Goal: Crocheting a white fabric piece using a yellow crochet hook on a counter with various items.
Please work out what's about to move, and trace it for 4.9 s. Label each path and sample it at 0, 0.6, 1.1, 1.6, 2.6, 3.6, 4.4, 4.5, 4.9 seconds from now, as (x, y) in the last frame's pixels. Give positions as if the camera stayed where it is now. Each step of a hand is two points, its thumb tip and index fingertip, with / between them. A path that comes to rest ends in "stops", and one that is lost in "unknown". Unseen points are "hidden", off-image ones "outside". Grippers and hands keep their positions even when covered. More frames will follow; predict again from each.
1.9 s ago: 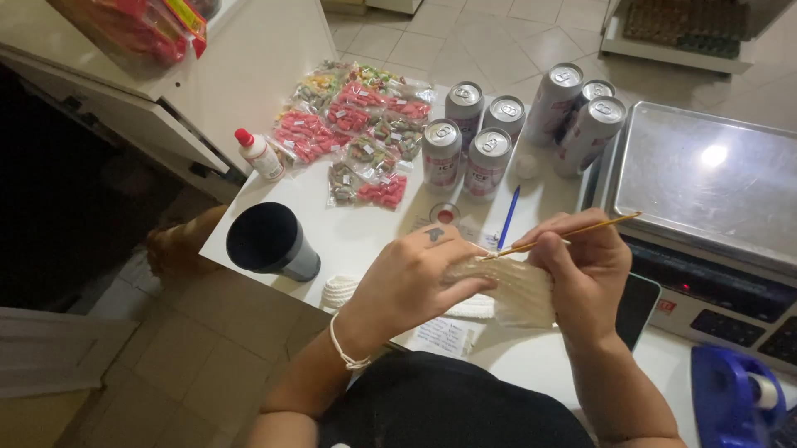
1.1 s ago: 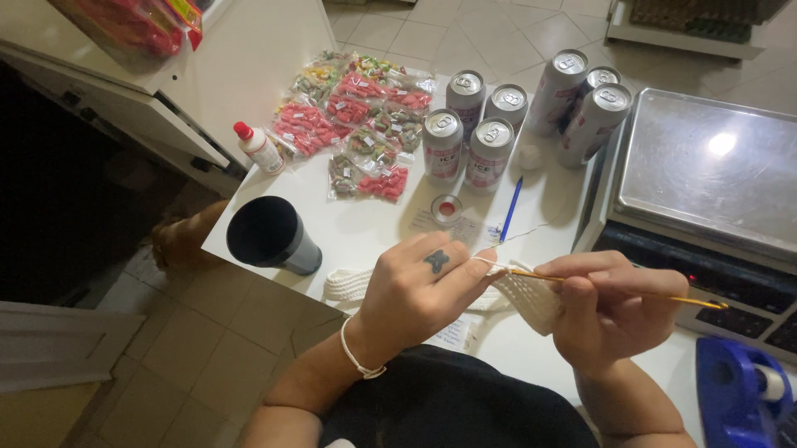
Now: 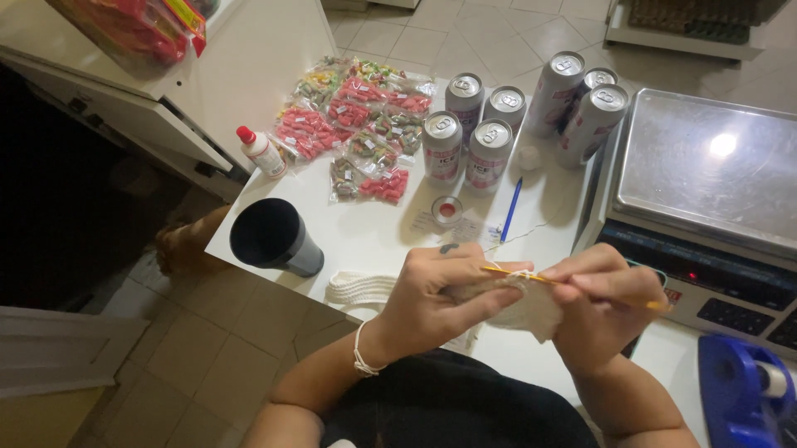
yellow crochet hook: (570, 287) (589, 250) (537, 294) (593, 265) (552, 258) (607, 313) (604, 269) (595, 257) (558, 246)
white crocheted fabric piece: (518, 309) (524, 305) (503, 296) (510, 311) (503, 303) (518, 300) stops
left hand: (513, 298)/(523, 259) (502, 284)/(513, 273) (503, 268)/(506, 258) (507, 298)/(512, 280) (501, 281)/(508, 278) (508, 264)/(489, 251) (498, 273)/(503, 260) (495, 276)/(501, 260) (495, 266)/(501, 252)
right hand: (557, 290)/(576, 290) (594, 241)/(593, 249) (518, 292)/(529, 303) (584, 272)/(598, 263) (549, 254)/(560, 256) (567, 295)/(602, 301) (601, 270)/(611, 264) (594, 251)/(598, 257) (566, 240)/(566, 250)

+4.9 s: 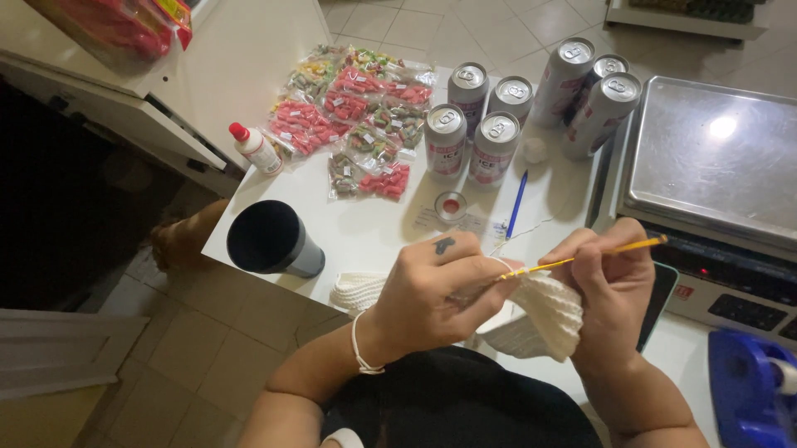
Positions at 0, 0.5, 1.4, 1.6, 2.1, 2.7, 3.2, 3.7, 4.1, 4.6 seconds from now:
yellow crochet hook: (580, 258) (555, 291) (578, 253) (563, 256) (622, 270) (620, 329) (579, 300) (594, 258) (569, 313) (591, 285)
white crocheted fabric piece: (536, 316) (517, 319) (508, 331) (515, 316) (534, 316) (527, 315) (530, 324) (542, 321) (515, 310) (532, 332)
left hand: (514, 281)/(521, 266) (513, 285)/(526, 250) (509, 308)/(513, 308) (511, 298)/(513, 287) (518, 287)/(502, 271) (514, 275)/(491, 273) (523, 314)/(532, 276) (513, 300)/(517, 281) (508, 269)/(491, 274) (520, 315)/(529, 289)
right hand: (590, 252)/(589, 260) (543, 303)/(559, 300) (580, 244)/(584, 252) (569, 248)/(573, 258) (614, 268)/(623, 266) (580, 300)/(613, 308) (560, 309)/(581, 298) (600, 249)/(601, 264) (542, 317)/(566, 315) (589, 289)/(600, 282)

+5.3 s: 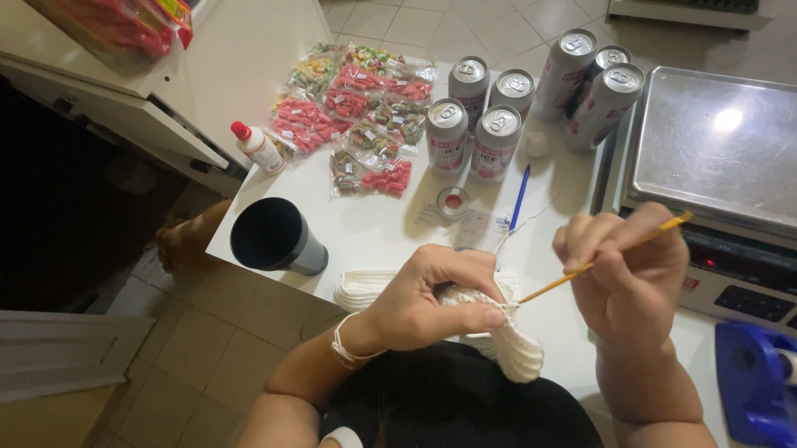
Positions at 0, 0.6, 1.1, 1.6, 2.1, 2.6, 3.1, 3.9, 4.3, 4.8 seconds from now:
yellow crochet hook: (603, 259) (612, 266) (634, 289) (629, 303) (624, 312) (573, 300) (622, 264) (618, 261) (586, 258) (563, 298)
white crocheted fabric piece: (508, 336) (535, 311) (534, 308) (531, 308) (530, 307) (523, 310) (544, 310) (512, 309) (519, 310) (517, 317)
left hand: (503, 318)/(507, 314) (513, 281)/(504, 264) (517, 264)/(487, 265) (511, 259)/(492, 256) (511, 258)/(491, 256) (518, 288)/(516, 262) (508, 286)/(512, 268) (494, 276)/(505, 268) (506, 268)/(507, 255) (516, 295)/(526, 260)
right hand: (601, 257)/(611, 255) (602, 267)/(600, 257) (613, 285)/(637, 276) (602, 295)/(628, 289) (591, 302)/(627, 296) (552, 297)/(559, 299) (623, 259)/(629, 258) (617, 253)/(621, 259) (590, 251)/(597, 258) (555, 307)/(560, 302)

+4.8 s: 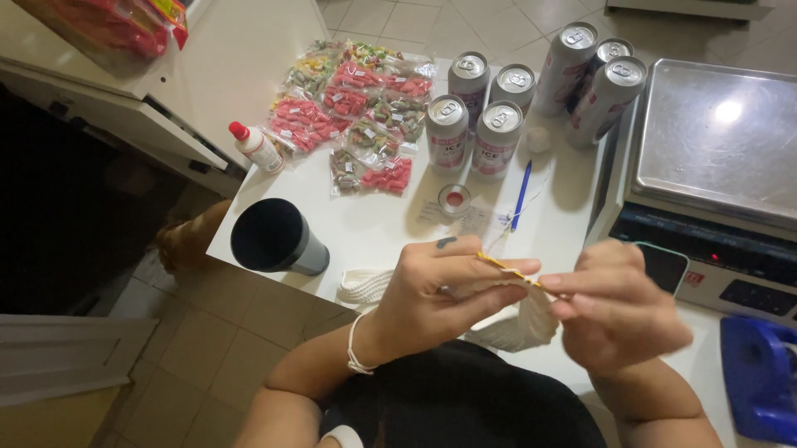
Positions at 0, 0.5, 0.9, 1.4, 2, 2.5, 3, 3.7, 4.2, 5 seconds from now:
yellow crochet hook: (567, 299) (629, 266) (593, 249) (533, 219) (587, 182) (589, 204) (596, 245) (608, 188) (589, 186) (583, 194)
white crocheted fabric piece: (521, 319) (522, 326) (512, 331) (481, 280) (484, 220) (486, 219) (504, 222) (526, 229) (526, 242) (517, 250)
left hand: (518, 296)/(528, 260) (517, 308)/(516, 299) (515, 312)/(514, 309) (485, 255)/(491, 234) (458, 176)/(421, 176) (470, 170)/(456, 163) (497, 182)/(479, 172) (500, 214)/(508, 184) (496, 213)/(507, 197) (506, 224)/(514, 201)
right hand: (559, 307)/(563, 303) (626, 273)/(631, 264) (595, 237)/(600, 246) (538, 210)/(531, 222) (549, 171)/(569, 175) (534, 187)/(567, 195) (552, 221)/(579, 225) (583, 188)/(592, 191) (576, 188)/(581, 193) (565, 201)/(578, 196)

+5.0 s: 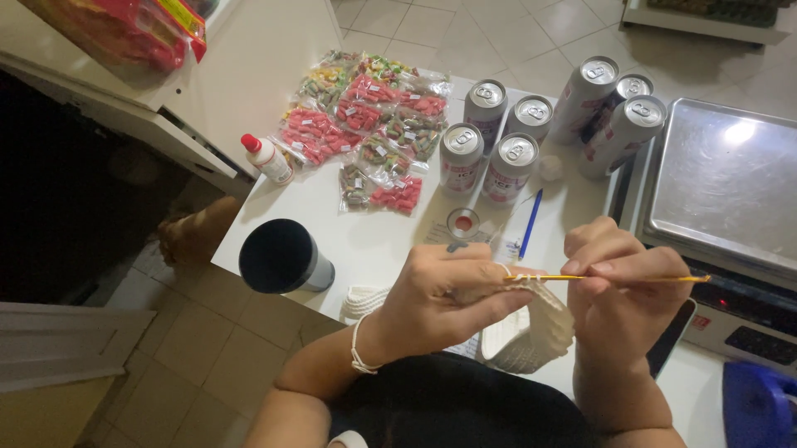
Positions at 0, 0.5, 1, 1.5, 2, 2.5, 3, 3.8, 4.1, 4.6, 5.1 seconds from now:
yellow crochet hook: (608, 277) (610, 259) (562, 257) (629, 271) (594, 331) (614, 278) (611, 265) (591, 280) (620, 268) (565, 248) (611, 254)
white crocheted fabric piece: (536, 326) (517, 332) (520, 316) (535, 309) (520, 314) (541, 313) (541, 314) (531, 325) (525, 331) (519, 318) (535, 306)
left hand: (526, 297)/(535, 274) (510, 309)/(512, 306) (511, 280)/(513, 280) (522, 270)/(506, 256) (521, 265)/(497, 263) (524, 294)/(527, 270) (515, 285)/(520, 266) (518, 292)/(534, 262) (514, 304)/(514, 299) (512, 289)/(508, 281) (514, 276)/(501, 258)
right hand: (589, 284)/(602, 277) (598, 267)/(601, 261) (553, 251)/(558, 261) (592, 252)/(613, 265) (549, 308)/(567, 305) (599, 283)/(609, 274) (602, 264)/(605, 267) (580, 286)/(585, 275) (605, 277)/(606, 268) (570, 241)/(570, 256) (591, 252)/(597, 255)

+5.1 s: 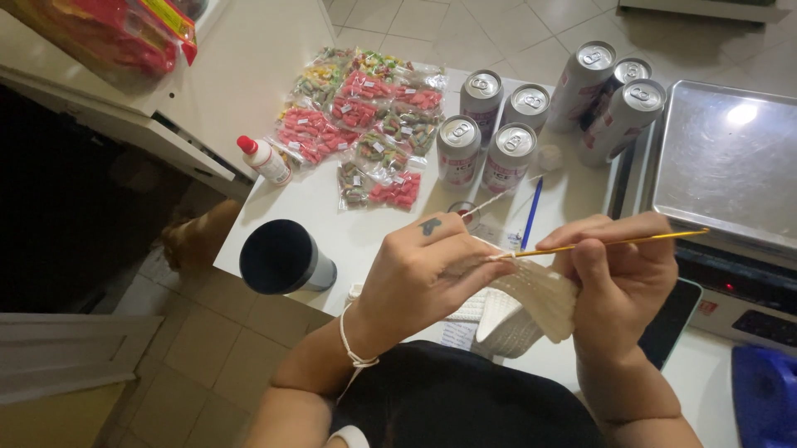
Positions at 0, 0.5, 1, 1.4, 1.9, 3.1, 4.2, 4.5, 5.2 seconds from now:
yellow crochet hook: (608, 243) (620, 273) (563, 299) (623, 260) (584, 269) (608, 261) (630, 267) (626, 291) (615, 269)
white crocheted fabric piece: (533, 299) (531, 298) (520, 309) (543, 299) (529, 305) (515, 333) (538, 309) (535, 306) (542, 311)
left hand: (511, 269)/(498, 252) (514, 257)/(488, 254) (517, 277)/(520, 243) (512, 281)/(515, 263) (508, 250)/(489, 257) (504, 310)/(507, 306) (520, 270)/(487, 266) (522, 266)/(487, 262) (522, 293)/(528, 268)
right hand: (588, 241)/(595, 244) (580, 260)/(605, 267) (545, 297)/(547, 294) (606, 261)/(619, 255) (572, 263)/(582, 269) (604, 261)/(609, 260) (600, 249)/(612, 258) (592, 281)/(611, 277) (605, 273)/(605, 265)

